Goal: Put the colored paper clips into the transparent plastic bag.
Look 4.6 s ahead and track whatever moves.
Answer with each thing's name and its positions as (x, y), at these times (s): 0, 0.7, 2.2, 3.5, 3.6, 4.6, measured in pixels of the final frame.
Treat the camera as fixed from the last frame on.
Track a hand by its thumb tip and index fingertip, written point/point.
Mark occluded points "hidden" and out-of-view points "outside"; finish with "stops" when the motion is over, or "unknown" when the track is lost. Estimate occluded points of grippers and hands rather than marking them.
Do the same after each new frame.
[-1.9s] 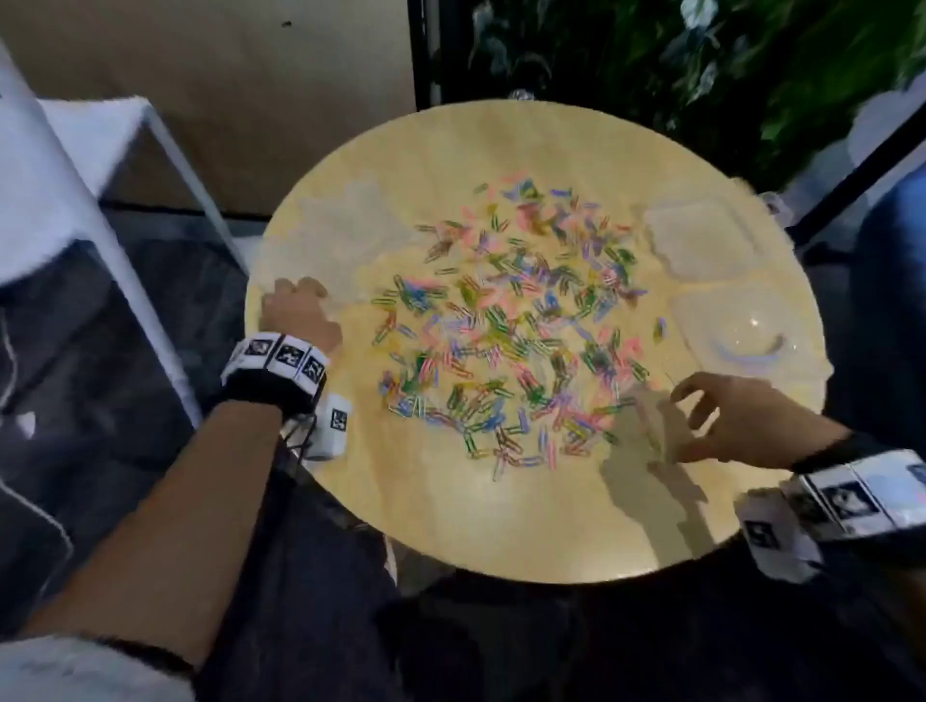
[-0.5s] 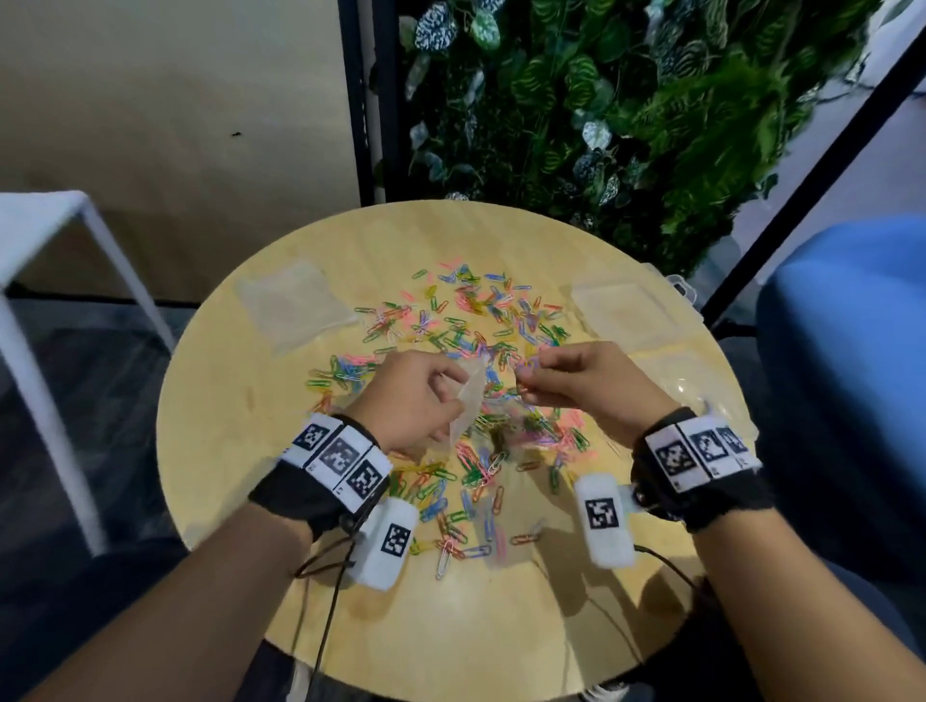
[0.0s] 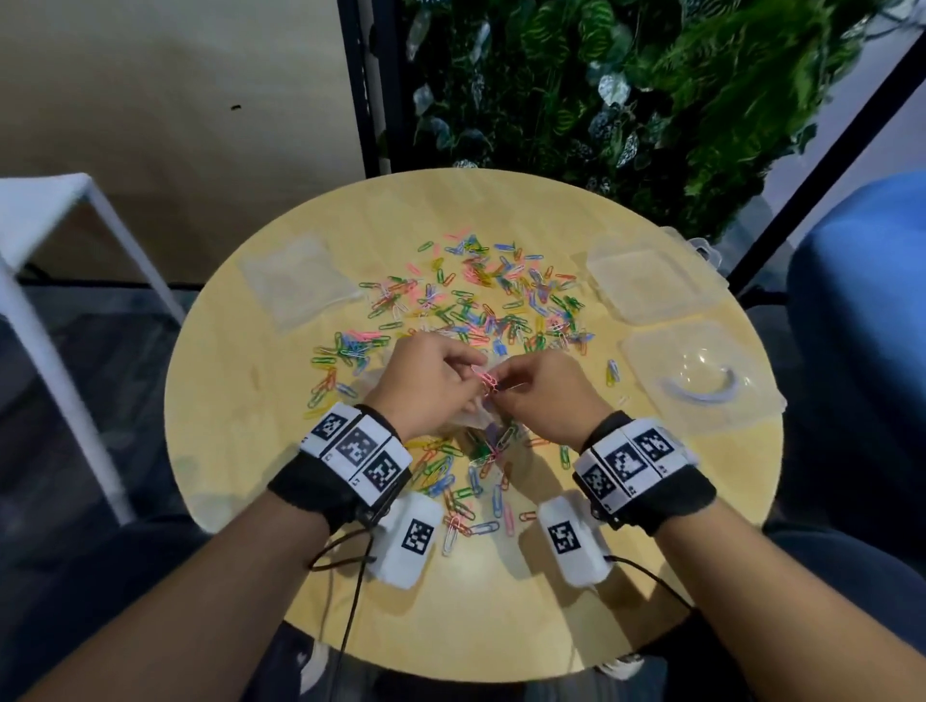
small transparent plastic bag: (472, 410) (464, 375) (476, 402) (472, 366) (472, 367) (479, 373)
left hand: (472, 377)/(481, 363) (450, 372)/(460, 350) (479, 369)/(482, 364) (467, 356)/(465, 351) (464, 357)/(464, 350) (475, 363)/(473, 359)
right hand: (493, 398)/(486, 395) (548, 339)/(533, 326) (497, 365)/(486, 373) (578, 398)/(592, 394) (575, 404)/(592, 405) (541, 344)/(531, 339)

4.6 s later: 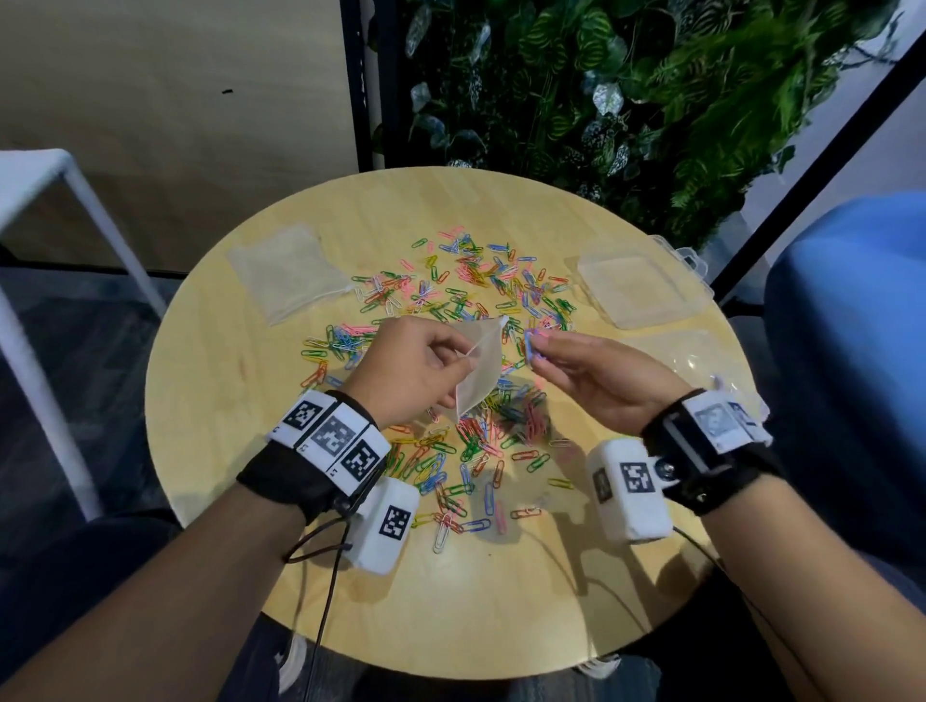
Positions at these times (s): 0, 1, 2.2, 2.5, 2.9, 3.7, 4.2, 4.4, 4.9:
small transparent plastic bag: (476, 369) (481, 378) (446, 351) (451, 348) (454, 358) (462, 373) (465, 380) (468, 386) (441, 351)
left hand: (473, 358)/(470, 355) (483, 361)/(491, 355) (444, 323)/(448, 320) (443, 330)/(448, 327) (447, 337)/(451, 338) (462, 339)/(466, 334) (467, 343)/(474, 337) (471, 351)/(477, 343) (429, 320)/(437, 314)
right hand: (538, 342)/(529, 337) (498, 381)/(484, 367) (485, 452)/(533, 373) (483, 408)/(486, 376) (521, 399)/(522, 395) (479, 372)/(471, 353) (483, 369)/(469, 358) (484, 367)/(471, 373) (551, 411)/(561, 383)

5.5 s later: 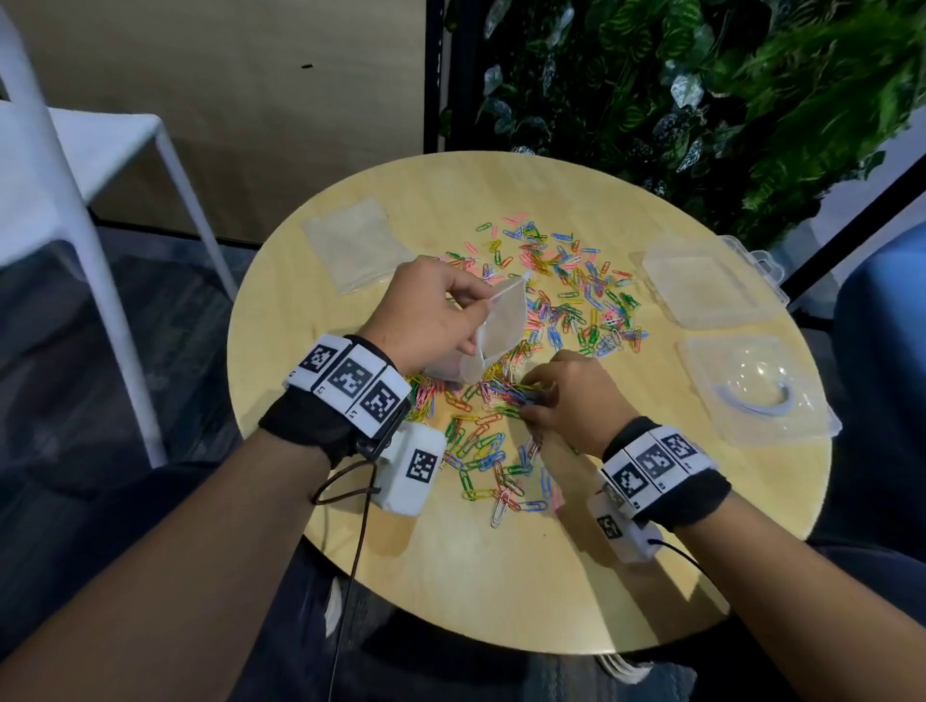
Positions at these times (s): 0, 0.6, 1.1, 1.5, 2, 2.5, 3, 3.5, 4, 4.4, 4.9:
small transparent plastic bag: (492, 333) (517, 348) (520, 367) (525, 375) (524, 370) (496, 342) (490, 336) (502, 344) (526, 357) (524, 374) (527, 375)
pinch of colored paper clips: hidden (602, 358) (550, 339) (543, 349) hidden hidden hidden hidden hidden hidden hidden
pinch of colored paper clips: hidden hidden hidden hidden hidden hidden hidden (528, 412) (575, 314) (544, 352) hidden
left hand: (488, 299)/(492, 297) (512, 323)/(515, 320) (529, 326)/(532, 325) (533, 335)/(540, 334) (529, 328)/(536, 325) (494, 303)/(500, 299) (485, 297)/(497, 293) (494, 312)/(505, 308) (526, 322)/(536, 313) (536, 332)/(546, 327) (534, 337)/(547, 334)
right hand: (519, 407)/(524, 381) (602, 347)/(601, 353) (534, 352)/(540, 359) (543, 361)/(533, 356) (568, 364)/(530, 356) (594, 531)/(610, 462) (468, 481)/(462, 410) (535, 422)/(530, 420) (589, 309)/(580, 307) (546, 363)/(535, 344) (558, 380)/(535, 388)

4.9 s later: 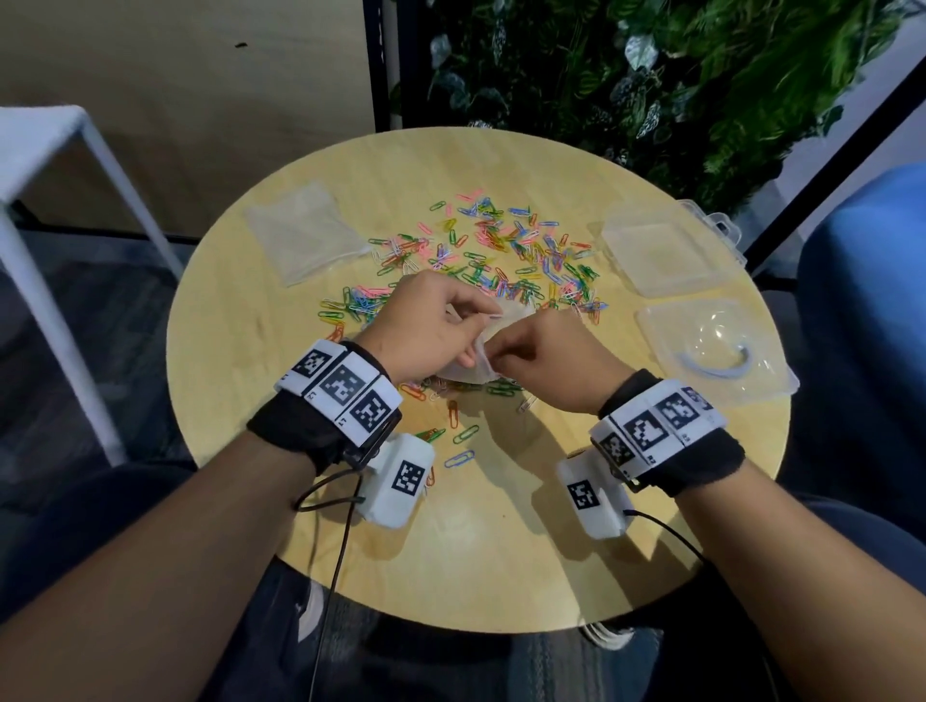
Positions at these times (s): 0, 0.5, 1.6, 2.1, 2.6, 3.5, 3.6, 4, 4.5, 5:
small transparent plastic bag: (477, 355) (371, 284) (374, 373) (419, 384) (430, 383) (403, 351) (389, 342) (362, 331) (373, 335) (403, 346)
pinch of colored paper clips: hidden hidden (504, 348) (446, 352) (450, 353) hidden hidden hidden hidden hidden
left hand: (481, 315)/(496, 311) (326, 226)/(344, 217) (371, 343)/(386, 338) (432, 333)/(440, 328) (441, 333)/(449, 328) (399, 311)/(412, 303) (380, 300)/(395, 292) (355, 286)/(370, 278) (369, 289)/(384, 281) (399, 310)/(413, 305)
right hand: (509, 358)/(487, 368) (539, 410)/(559, 344) (506, 351)/(505, 349) (462, 333)/(452, 334) (457, 365)/(449, 354) (531, 367)/(523, 351) (520, 421)/(546, 370) (432, 430)/(446, 349) (440, 400)/(425, 373) (509, 352)/(499, 341)

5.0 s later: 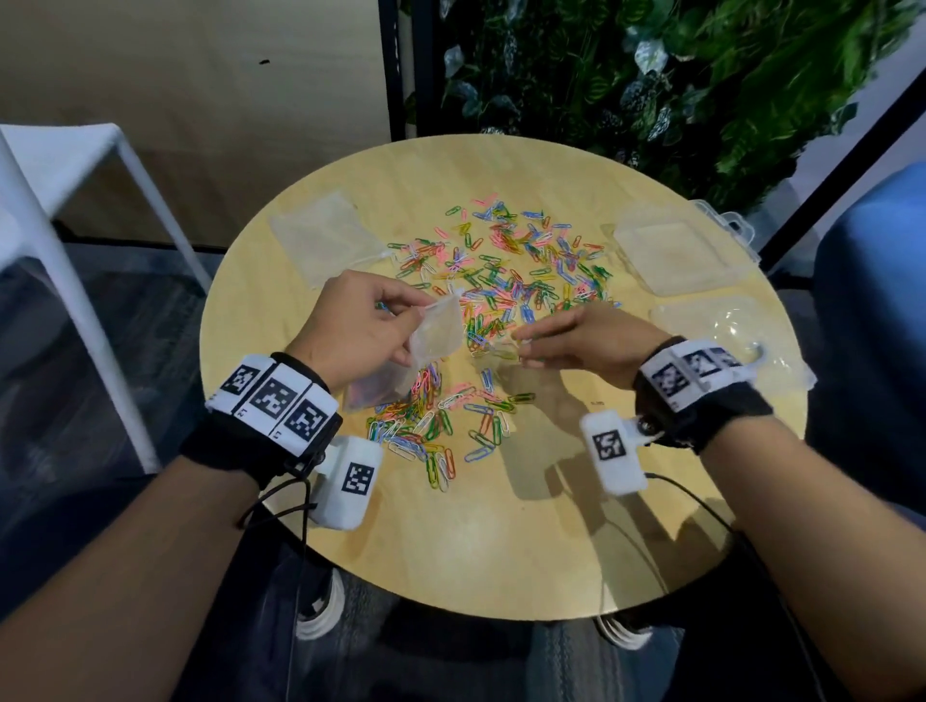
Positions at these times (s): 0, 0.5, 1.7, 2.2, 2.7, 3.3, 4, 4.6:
small transparent plastic bag: (424, 344) (461, 365) (420, 331) (331, 323) (332, 321) (425, 369) (450, 376) (411, 345)
left hand: (420, 310)/(434, 305) (470, 311)/(480, 309) (410, 287)/(425, 287) (291, 264)/(309, 261) (320, 274)/(336, 277) (425, 336)/(433, 344) (460, 330)/(470, 325) (411, 306)/(422, 304)
right hand: (526, 350)/(516, 338) (492, 345)/(481, 331) (484, 336)/(469, 322) (467, 467)/(487, 370) (451, 406)/(438, 400) (470, 344)/(460, 340) (479, 361)/(464, 350) (482, 453)/(501, 398)

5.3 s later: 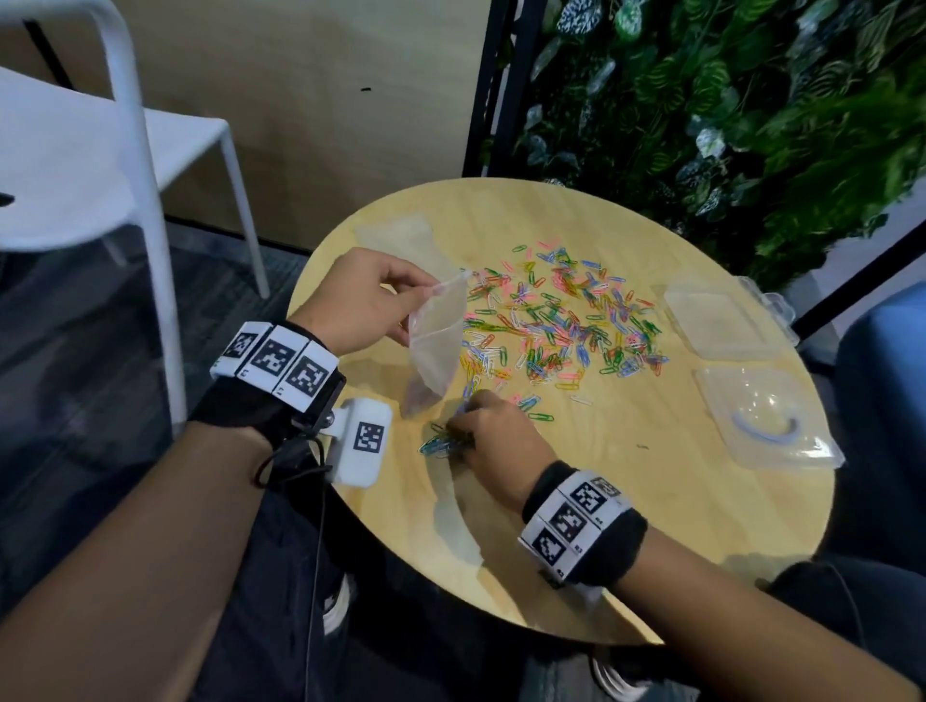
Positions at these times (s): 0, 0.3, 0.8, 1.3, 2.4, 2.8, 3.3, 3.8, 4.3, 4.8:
small transparent plastic bag: (435, 340) (455, 347) (484, 363) (501, 385) (496, 384) (448, 338) (446, 338) (477, 356) (493, 384) (506, 393)
pinch of colored paper clips: hidden (480, 426) (550, 345) (537, 360) hidden hidden hidden hidden hidden hidden
pinch of colored paper clips: hidden hidden hidden hidden hidden hidden hidden (543, 387) (527, 364) hidden
left hand: (433, 289)/(438, 292) (458, 300)/(468, 302) (493, 324)/(503, 325) (528, 335)/(536, 335) (518, 335)/(527, 335) (441, 282)/(443, 287) (441, 284)/(443, 288) (484, 312)/(486, 318) (520, 335)/(524, 337) (532, 347)/(535, 348)
right hand: (466, 442)/(445, 428) (490, 429)/(482, 429) (566, 339)/(561, 335) (544, 367)/(541, 352) (534, 365)/(526, 358) (466, 461)/(438, 465) (518, 438)/(494, 438) (548, 383)/(547, 373) (544, 354)/(537, 348) (540, 377)/(523, 380)

